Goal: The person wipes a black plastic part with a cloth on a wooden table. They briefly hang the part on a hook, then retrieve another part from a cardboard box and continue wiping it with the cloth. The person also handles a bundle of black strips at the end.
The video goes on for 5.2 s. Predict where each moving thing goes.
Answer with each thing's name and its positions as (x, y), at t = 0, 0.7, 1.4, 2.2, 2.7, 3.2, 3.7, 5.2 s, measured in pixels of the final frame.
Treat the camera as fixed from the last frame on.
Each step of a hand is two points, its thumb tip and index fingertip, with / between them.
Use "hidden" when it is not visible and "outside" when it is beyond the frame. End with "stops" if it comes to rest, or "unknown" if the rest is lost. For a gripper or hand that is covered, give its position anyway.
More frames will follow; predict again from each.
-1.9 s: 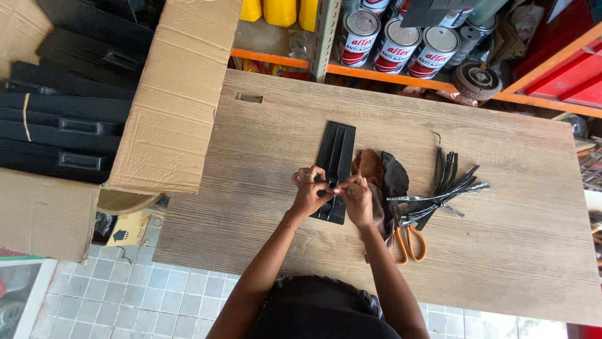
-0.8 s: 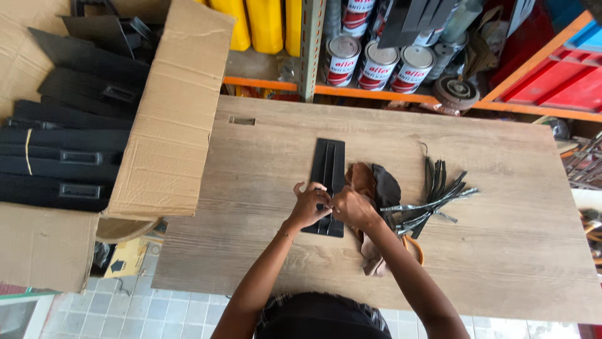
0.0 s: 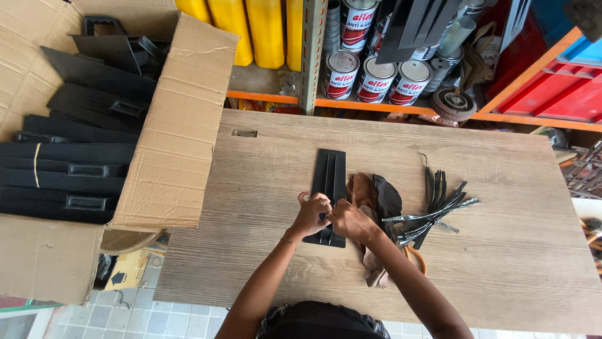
black plastic trowel: (328, 194) (327, 193) (329, 192) (325, 192) (315, 194) (325, 212) (359, 176) outside
left hand: (329, 219)/(329, 219) (316, 230)/(328, 221) (342, 230)/(344, 207) (323, 216)/(325, 212) (329, 224)/(314, 209) (331, 194)/(327, 193) (359, 143)/(362, 133) outside
right hand: (332, 222)/(336, 224) (329, 249)/(327, 238) (315, 251)/(316, 249) (321, 242)/(318, 237) (319, 216)/(308, 208) (324, 196)/(325, 194) (369, 138)/(369, 141) outside

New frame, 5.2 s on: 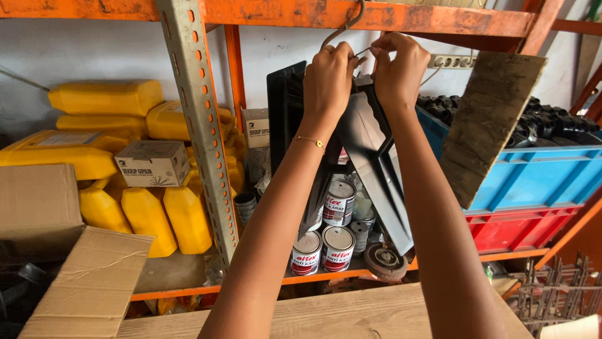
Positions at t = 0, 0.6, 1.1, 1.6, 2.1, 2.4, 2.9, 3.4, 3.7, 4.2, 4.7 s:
black plastic trowel: (325, 151) (304, 150) (355, 183) (350, 188) (379, 242) stops
left hand: (356, 60)/(347, 62) (332, 72)/(339, 77) (337, 102)/(339, 91) (337, 165)/(338, 121) (325, 332)/(312, 268) outside outside outside outside outside outside
right hand: (375, 47)/(373, 49) (357, 81)/(356, 76) (375, 99)/(363, 98) (342, 159)/(364, 123) (316, 325)/(330, 269) outside outside outside outside/(18, 338) outside outside

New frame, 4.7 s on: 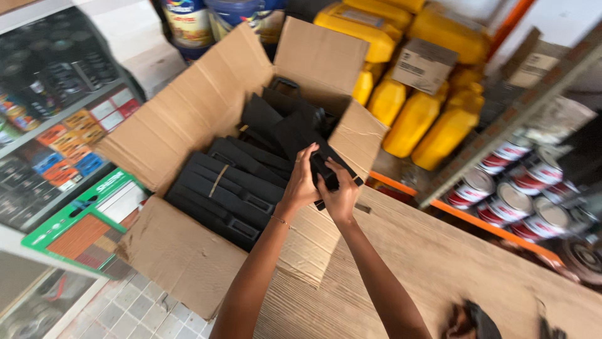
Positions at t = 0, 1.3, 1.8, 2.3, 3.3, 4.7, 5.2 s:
black plastic trowel: (315, 158) (437, 303) (447, 306) (447, 307) (451, 316) (454, 319) (448, 313)
brown and black cloth: (470, 322) (470, 322) (470, 322) outside outside outside outside
left hand: (318, 182)/(316, 144) outside/(437, 323) outside/(440, 308) outside/(438, 312) outside/(441, 319) outside/(444, 318) outside/(436, 318)
right hand: (318, 175)/(326, 163) outside/(425, 331) outside/(483, 336) (499, 322)/(503, 328) (469, 337)/(468, 330) outside outside/(438, 318)

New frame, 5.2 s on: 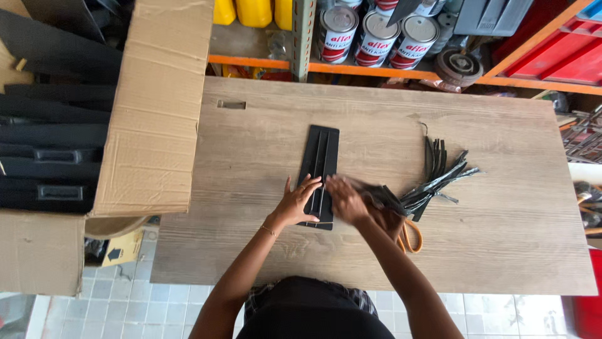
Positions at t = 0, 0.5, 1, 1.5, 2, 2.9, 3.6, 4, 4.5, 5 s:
brown and black cloth: (376, 202) (378, 203) (389, 210) (387, 209) (381, 205) (384, 217) (379, 209) (380, 205) (377, 193) (370, 155)
right hand: (331, 201)/(325, 183) (330, 206)/(322, 188) (335, 213)/(333, 192) (336, 220)/(330, 201) (331, 227)/(323, 212) (330, 236)/(322, 218) (327, 208)/(322, 188) (325, 200)/(323, 177) (329, 193)/(321, 169) (326, 144)/(327, 125)

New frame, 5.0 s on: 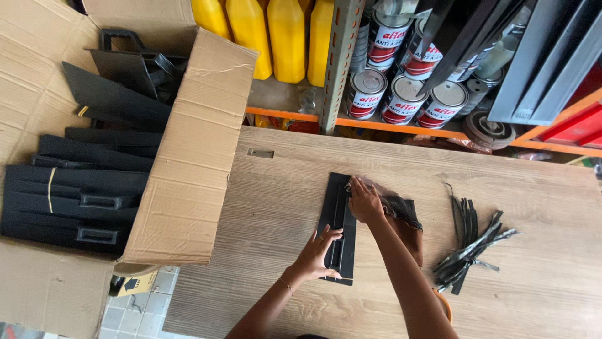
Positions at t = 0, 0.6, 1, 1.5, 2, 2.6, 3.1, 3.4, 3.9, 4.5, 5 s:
brown and black cloth: (395, 217) (394, 216) (398, 231) (402, 225) (398, 213) (401, 227) (397, 218) (399, 221) (399, 223) (392, 208) (397, 231)
right hand: (350, 198)/(351, 180) (343, 205)/(347, 184) (347, 253)/(344, 234) (354, 225)/(348, 206) (359, 190)/(352, 174) (350, 231)/(347, 210) (351, 191)/(351, 176) (354, 216)/(347, 199) (353, 217)/(346, 199) (351, 184)/(353, 170) (345, 252)/(344, 233)

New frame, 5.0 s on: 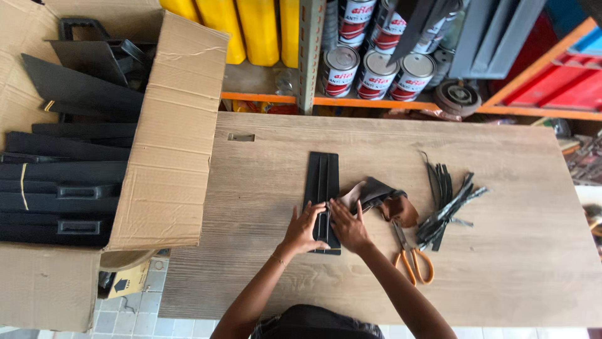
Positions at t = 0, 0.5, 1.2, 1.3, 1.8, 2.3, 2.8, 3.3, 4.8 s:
black plastic trowel: (322, 202) (322, 206) (323, 209) (325, 210) (324, 209) (323, 208) (320, 204) (320, 205) (330, 225)
brown and black cloth: (378, 199) (374, 215) (378, 218) (377, 217) (369, 222) (370, 222) (371, 217) (367, 219) (382, 208)
left hand: (327, 251)/(325, 210) (327, 254)/(325, 213) (330, 257)/(327, 210) (330, 259)/(326, 209) (321, 254)/(324, 207) (318, 252)/(324, 208) (327, 249)/(318, 207) (320, 247)/(321, 205) (308, 269)/(327, 229)
right hand: (331, 224)/(328, 207) (335, 249)/(330, 240) (353, 241)/(352, 239) (366, 226)/(361, 223) (331, 258)/(317, 244) (337, 255)/(316, 244) (333, 234)/(320, 210) (330, 254)/(313, 239) (331, 238)/(328, 220)

